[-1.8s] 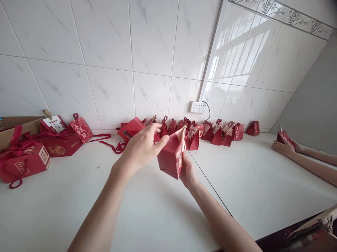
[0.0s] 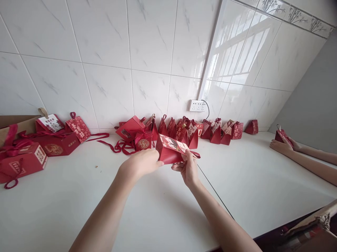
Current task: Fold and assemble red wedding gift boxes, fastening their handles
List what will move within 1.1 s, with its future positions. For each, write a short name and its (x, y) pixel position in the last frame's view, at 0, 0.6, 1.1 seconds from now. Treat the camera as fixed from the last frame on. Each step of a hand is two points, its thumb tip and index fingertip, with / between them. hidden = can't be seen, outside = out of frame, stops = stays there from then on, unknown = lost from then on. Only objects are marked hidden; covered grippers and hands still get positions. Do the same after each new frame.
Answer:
red gift box with cartoon couple: (173, 150) (181, 143) (178, 149)
left hand: (161, 162)/(154, 167) (167, 166)/(158, 157) (166, 167)/(159, 166)
right hand: (184, 147)/(181, 154) (187, 155)/(187, 150) (191, 150)/(186, 156)

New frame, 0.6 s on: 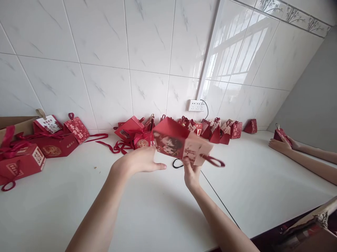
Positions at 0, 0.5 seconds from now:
red gift box with cartoon couple: (180, 143) (177, 149)
left hand: (166, 166)/(156, 158) (165, 167)/(158, 166)
right hand: (185, 155)/(186, 150) (190, 150)/(185, 156)

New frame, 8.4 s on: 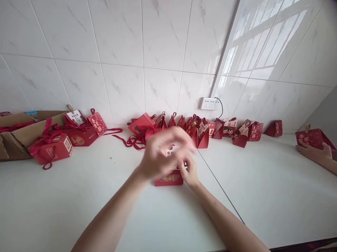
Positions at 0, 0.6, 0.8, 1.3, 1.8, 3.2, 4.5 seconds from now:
red gift box with white label and window: (167, 168) (163, 173) (163, 173) (168, 179) (171, 183) (172, 184) (172, 187)
left hand: (189, 148)/(186, 160) (159, 152)/(162, 153) (159, 156)/(166, 152) (166, 162)/(174, 152) (170, 164)/(178, 151) (170, 162)/(177, 149) (171, 165)/(177, 150)

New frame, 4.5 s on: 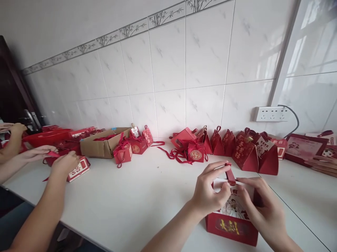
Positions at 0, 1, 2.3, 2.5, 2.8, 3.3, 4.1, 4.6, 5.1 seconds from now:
red gift box with white label and window: (233, 212) (230, 205) (228, 202) (227, 202) (229, 207) (230, 204) (228, 203) stops
red hexagonal gift box with ribbon bow: (123, 153) hidden (124, 150) (129, 150) (146, 160) stops
left hand: (227, 183)/(234, 167) (225, 176)/(228, 162) (132, 150)/(119, 152) (135, 154)/(120, 153) (146, 164)/(135, 157) (183, 170)/(184, 162) (178, 177)/(168, 170) (179, 174)/(181, 170) (174, 172)/(177, 175)

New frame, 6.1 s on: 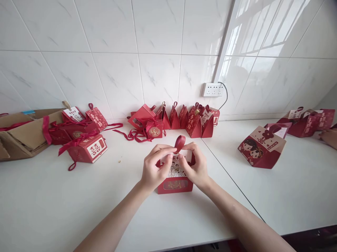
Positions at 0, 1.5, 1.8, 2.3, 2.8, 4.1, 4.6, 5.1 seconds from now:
red gift box with white label and window: (175, 174) (174, 172) (165, 161) (179, 139) (185, 153) (178, 140) stops
left hand: (170, 154)/(177, 151) (170, 152)/(168, 151) (158, 147)/(149, 140) (173, 158)/(167, 146) (172, 165)/(165, 144) (170, 160)/(160, 143) (166, 155)/(166, 150) (165, 156)/(171, 150)
right hand: (180, 154)/(181, 153) (181, 158)/(182, 142) (173, 161)/(171, 154) (187, 144)/(180, 143) (184, 148)/(169, 152) (181, 148)/(168, 151) (178, 151)/(176, 155) (183, 152)/(180, 149)

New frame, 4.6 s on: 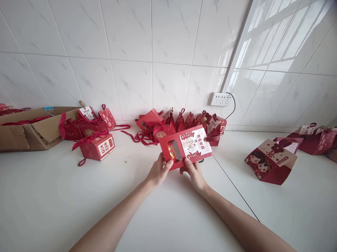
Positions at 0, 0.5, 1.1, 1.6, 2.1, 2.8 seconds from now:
red gift box with white label and window: (185, 147) (184, 146) (189, 157) (183, 143) (174, 145) (176, 154)
left hand: (173, 158)/(172, 154) (172, 160)/(177, 155) (179, 172)/(171, 150) (173, 157)/(171, 152) (158, 145)/(169, 160) (178, 159)/(175, 165)
right hand: (185, 156)/(182, 160) (190, 157)/(187, 154) (191, 156)/(188, 153) (194, 153)/(189, 153) (190, 154)/(183, 157) (189, 154)/(181, 163)

